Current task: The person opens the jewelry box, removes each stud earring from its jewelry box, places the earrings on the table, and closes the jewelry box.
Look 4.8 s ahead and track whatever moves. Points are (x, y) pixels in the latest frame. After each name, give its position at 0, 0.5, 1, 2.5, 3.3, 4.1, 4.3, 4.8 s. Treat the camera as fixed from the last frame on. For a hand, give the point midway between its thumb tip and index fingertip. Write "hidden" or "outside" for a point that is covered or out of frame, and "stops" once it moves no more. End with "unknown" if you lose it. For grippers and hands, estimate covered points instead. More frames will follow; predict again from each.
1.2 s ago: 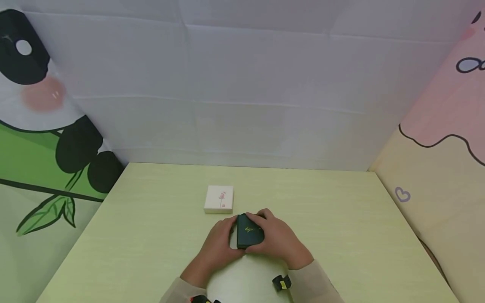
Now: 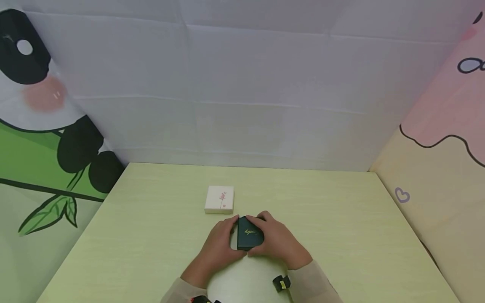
dark green jewelry box: (250, 233) (247, 239) (246, 240) (256, 233) (281, 208) stops
left hand: (235, 231) (233, 236) (232, 237) (242, 228) (267, 205) (265, 205) (266, 205) (261, 204)
right hand: (240, 233) (238, 237) (238, 238) (250, 230) (274, 207) (272, 207) (273, 207) (271, 201)

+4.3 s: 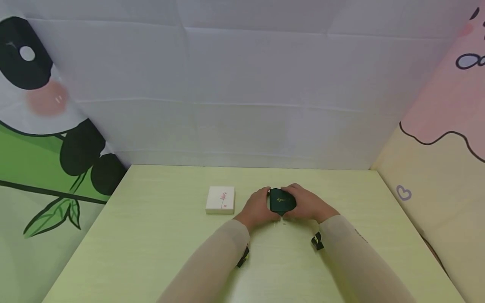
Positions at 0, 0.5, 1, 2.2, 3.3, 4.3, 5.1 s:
white box lid with pink flower print: (221, 199) (221, 199) (221, 199) (220, 199) (219, 200) (235, 214) (243, 228)
white jewelry box base with black insert: (220, 212) (220, 212) hidden (220, 211) (220, 212) (235, 229) (242, 243)
left hand: (268, 200) (264, 199) (237, 198) (204, 197) (207, 200) (221, 215) (229, 227)
right hand: (275, 201) (273, 196) (251, 202) (222, 198) (218, 199) (233, 213) (239, 226)

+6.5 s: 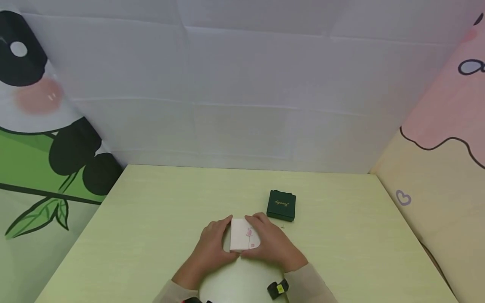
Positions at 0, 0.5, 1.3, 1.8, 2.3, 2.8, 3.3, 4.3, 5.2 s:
white box lid with pink flower print: (245, 235) (244, 234) (245, 235) (245, 235) (246, 233) (247, 231) (248, 229) (306, 198) (312, 203)
white jewelry box base with black insert: (242, 250) (241, 251) (240, 251) (240, 252) (238, 252) (239, 252) (239, 251) (244, 238) (245, 238)
right hand: (236, 233) (235, 233) (235, 233) (235, 234) (236, 233) (238, 230) (239, 228) (297, 198) (304, 203)

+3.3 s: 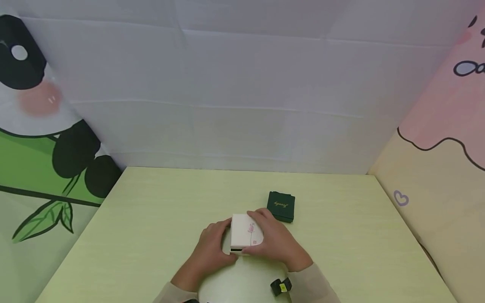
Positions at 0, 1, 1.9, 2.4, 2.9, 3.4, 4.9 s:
white box lid with pink flower print: (246, 231) (303, 199) (310, 204) stops
white jewelry box base with black insert: (239, 252) (244, 239) stops
right hand: (239, 229) (295, 199) (303, 204) (303, 204) (295, 201) (252, 221) (239, 234)

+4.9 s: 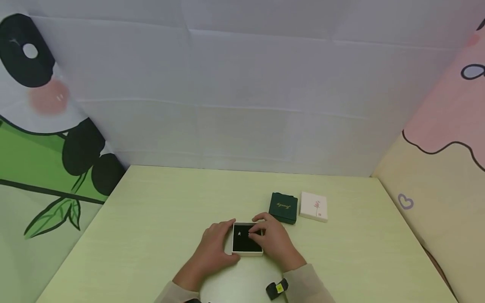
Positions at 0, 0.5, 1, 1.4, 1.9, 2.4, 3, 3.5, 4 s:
small silver stud earring: (249, 232) (250, 233) (250, 232) (250, 232) (252, 229) (253, 213) stops
right hand: (242, 234) (243, 234) (244, 232) (245, 232) (247, 230) (247, 214) (247, 209) stops

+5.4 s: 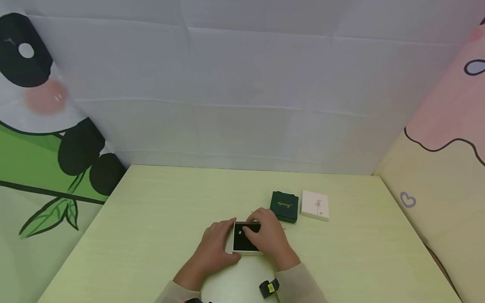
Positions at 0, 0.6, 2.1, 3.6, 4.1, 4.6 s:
right hand: (238, 225) (235, 229) (232, 231) (234, 235) (237, 231) (240, 228)

